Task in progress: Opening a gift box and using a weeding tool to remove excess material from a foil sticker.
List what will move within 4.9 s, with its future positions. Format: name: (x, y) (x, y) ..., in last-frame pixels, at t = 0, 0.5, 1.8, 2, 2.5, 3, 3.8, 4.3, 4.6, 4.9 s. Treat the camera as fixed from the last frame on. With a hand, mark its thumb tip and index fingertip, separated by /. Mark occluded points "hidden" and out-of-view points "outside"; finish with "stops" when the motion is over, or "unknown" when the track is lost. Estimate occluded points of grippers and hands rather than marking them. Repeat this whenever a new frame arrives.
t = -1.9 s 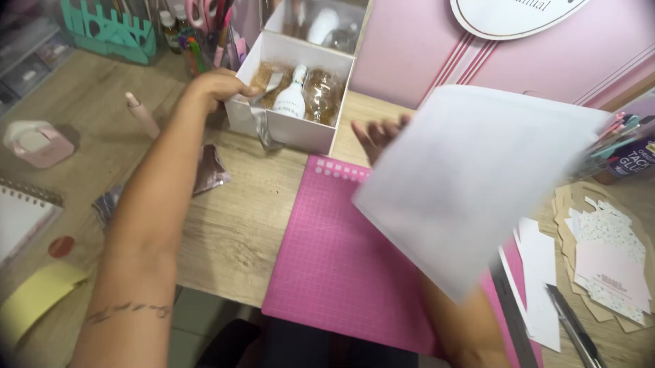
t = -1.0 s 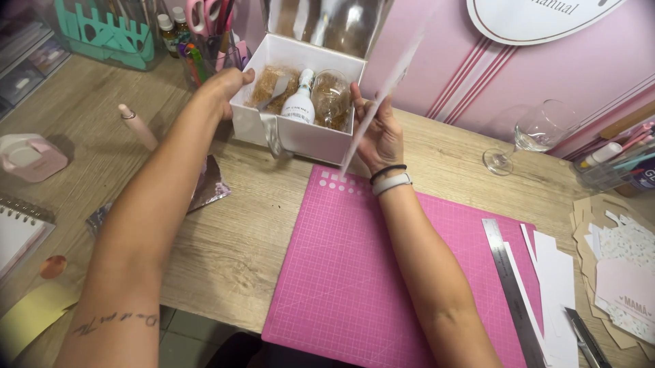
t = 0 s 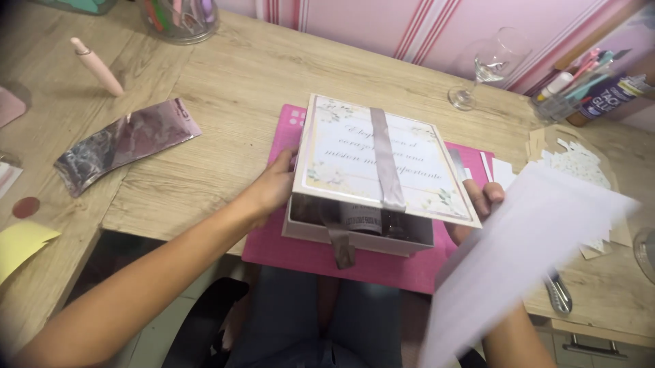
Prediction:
white gift box: (366, 199) (361, 195) (365, 164) stops
floral printed message sheet: (517, 256) (563, 282) (406, 33) (407, 32) (402, 28) stops
left hand: (315, 168)/(310, 146) (324, 120)/(332, 95) outside outside outside outside outside stops
right hand: (511, 193)/(502, 195) (527, 203)/(525, 202) (484, 24)/(483, 23) (483, 23)/(482, 22) (481, 20)/(480, 19) (480, 19)/(479, 20) (479, 20)/(477, 22) (478, 20)/(478, 20) (476, 18)/(479, 17) (475, 18)/(484, 24)

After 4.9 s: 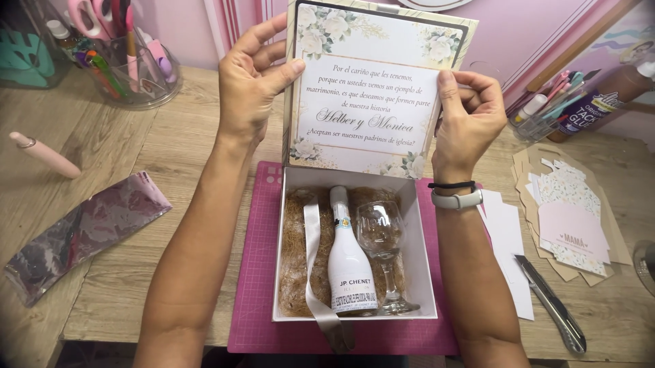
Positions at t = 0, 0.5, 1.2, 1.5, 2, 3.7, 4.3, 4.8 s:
left hand: (307, 65)/(288, 18) (306, 64)/(289, 18) (307, 64)/(288, 18) (307, 64)/(287, 18) (307, 90)/(282, 46) (309, 126)/(289, 73) (312, 10)/(314, 8) (319, 29)/(313, 14)
right hand: (445, 73)/(456, 79) (444, 73)/(453, 76) (444, 72)/(452, 77) (446, 68)/(457, 82) (434, 82)/(434, 89) (306, 56)/(342, 2) (342, 45)/(353, 8) (457, 30)/outside

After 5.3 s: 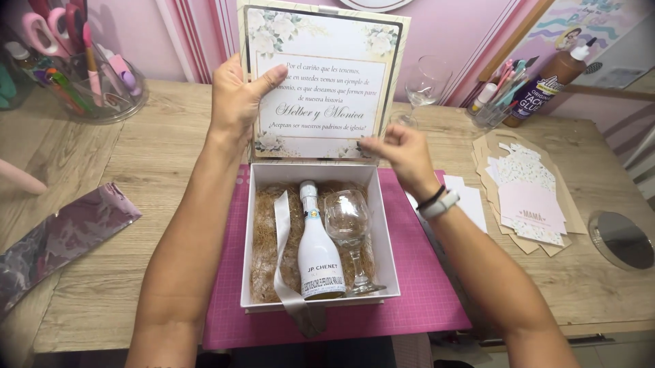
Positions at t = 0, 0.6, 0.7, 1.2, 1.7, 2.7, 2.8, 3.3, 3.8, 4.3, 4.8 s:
floral printed message sheet: (319, 85) (320, 85) (323, 87) (317, 90) (322, 87) (322, 94) (316, 88) (326, 86) (326, 93) (328, 90) (324, 97)
left hand: (287, 69)/(274, 44) (210, 49)/(291, 41) (225, 60)/(292, 38) (235, 63)/(286, 61) (229, 57)/(288, 48) (227, 49)/(302, 40) (226, 50)/(297, 46) (265, 67)/(293, 72) (277, 17)/(272, 4) (317, 22)/(292, 20) (283, 52)/(276, 48)
right hand: (363, 142)/(378, 145) (317, 147)/(291, 109) (307, 128)/(286, 80) (282, 130)/(257, 79) (341, 193)/(309, 166) (274, 67)/(247, 35) (280, 124)/(253, 100) (377, 137)/(404, 81) (391, 30)/(401, 19) (361, 30)/(385, 16) (388, 83)/(409, 67)

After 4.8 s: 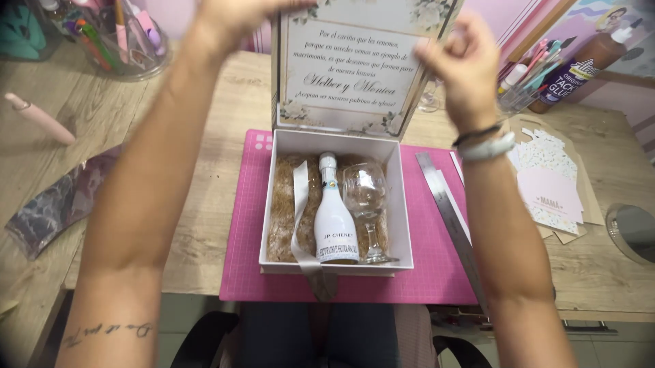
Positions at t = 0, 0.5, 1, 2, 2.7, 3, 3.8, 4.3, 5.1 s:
white gift box: (336, 184) (336, 191) (332, 189) (256, 74) (259, 73) (263, 71) (262, 84) (261, 97) (261, 97)
floral printed message sheet: (350, 59) (344, 59) (348, 46) outside outside outside outside outside hidden
clear wine glass: (441, 58) (441, 58) (441, 58) (441, 58) (442, 64) (422, 89) (393, 116) (394, 90) (384, 91)
metallic pink foil sheet: (63, 199) (63, 199) (63, 199) (63, 199) (63, 199) (63, 199) (63, 199) (63, 199) (369, 226)
left hand: (313, 7)/(306, 3) (290, 112)/(292, 111) (279, 107)/(287, 115) outside/(194, 8) (193, 1)/outside outside unknown
right hand: (417, 47)/(440, 31) (391, 131)/(389, 121) (390, 217)/(399, 197) (312, 76)/(310, 67) (425, 78)/(457, 56) (397, 99)/(417, 85) (370, 126)/(395, 106) (373, 106)/(407, 79) (386, 235)/(417, 190)

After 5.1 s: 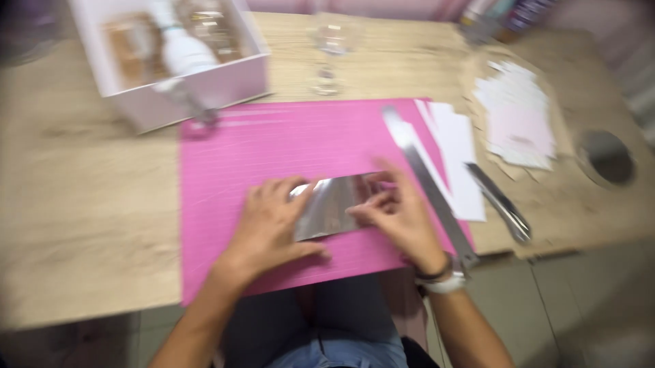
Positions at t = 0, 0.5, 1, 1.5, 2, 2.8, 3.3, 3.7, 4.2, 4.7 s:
metallic pink foil sheet: (330, 206) (323, 201) (313, 196) (310, 202) (312, 203) (334, 189) (223, 141) (50, 232) stops
small square foil sticker: hidden hidden hidden hidden hidden hidden (286, 228) (286, 228) (294, 232) (301, 230)
metal utility knife: (499, 201) (495, 195) (463, 206) (310, 217) (311, 218) (404, 204) (391, 205) (373, 200) (376, 176) (382, 183)
left hand: (318, 253)/(322, 180) (288, 202)/(299, 190) (292, 195)/(302, 175) (283, 218)/(324, 180) (282, 218)/(323, 179) (336, 211)/(323, 143) (193, 157)/(187, 130) (33, 243)/outside (286, 238)/(272, 214) (297, 228)/(305, 200)
right hand: (353, 209)/(379, 154) (495, 205)/(504, 188) (450, 205)/(461, 183) (326, 236)/(317, 199) (333, 242)/(318, 206) (383, 217)/(399, 198) (369, 219)/(384, 211) (360, 219)/(373, 187) (370, 192)/(381, 167) (321, 229)/(325, 187)

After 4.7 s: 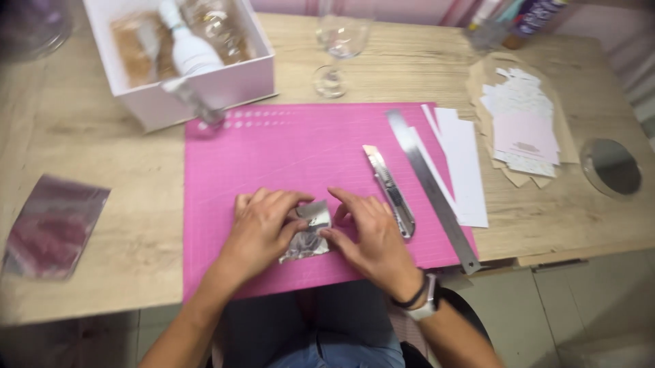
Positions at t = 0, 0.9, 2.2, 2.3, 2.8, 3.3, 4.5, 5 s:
small square foil sticker: (306, 231) (315, 232) (317, 238) (318, 237) (313, 233) stops
pink weeding tool: hidden hidden (398, 222) (395, 222) (384, 223) (379, 223) stops
left hand: (302, 229)/(311, 201) (302, 227)/(326, 189) (312, 225)/(322, 214) (313, 224)/(322, 213) (313, 225)/(327, 205) (309, 230)/(322, 214) (295, 227)/(318, 218) (294, 227)/(314, 220)
right hand: (326, 230)/(331, 188) (540, 3)/(538, 13) (366, 205)/(356, 198) (361, 208)/(355, 201) (347, 211)/(351, 208) (339, 213)/(342, 208) (340, 215)/(345, 213) (336, 216)/(340, 213)

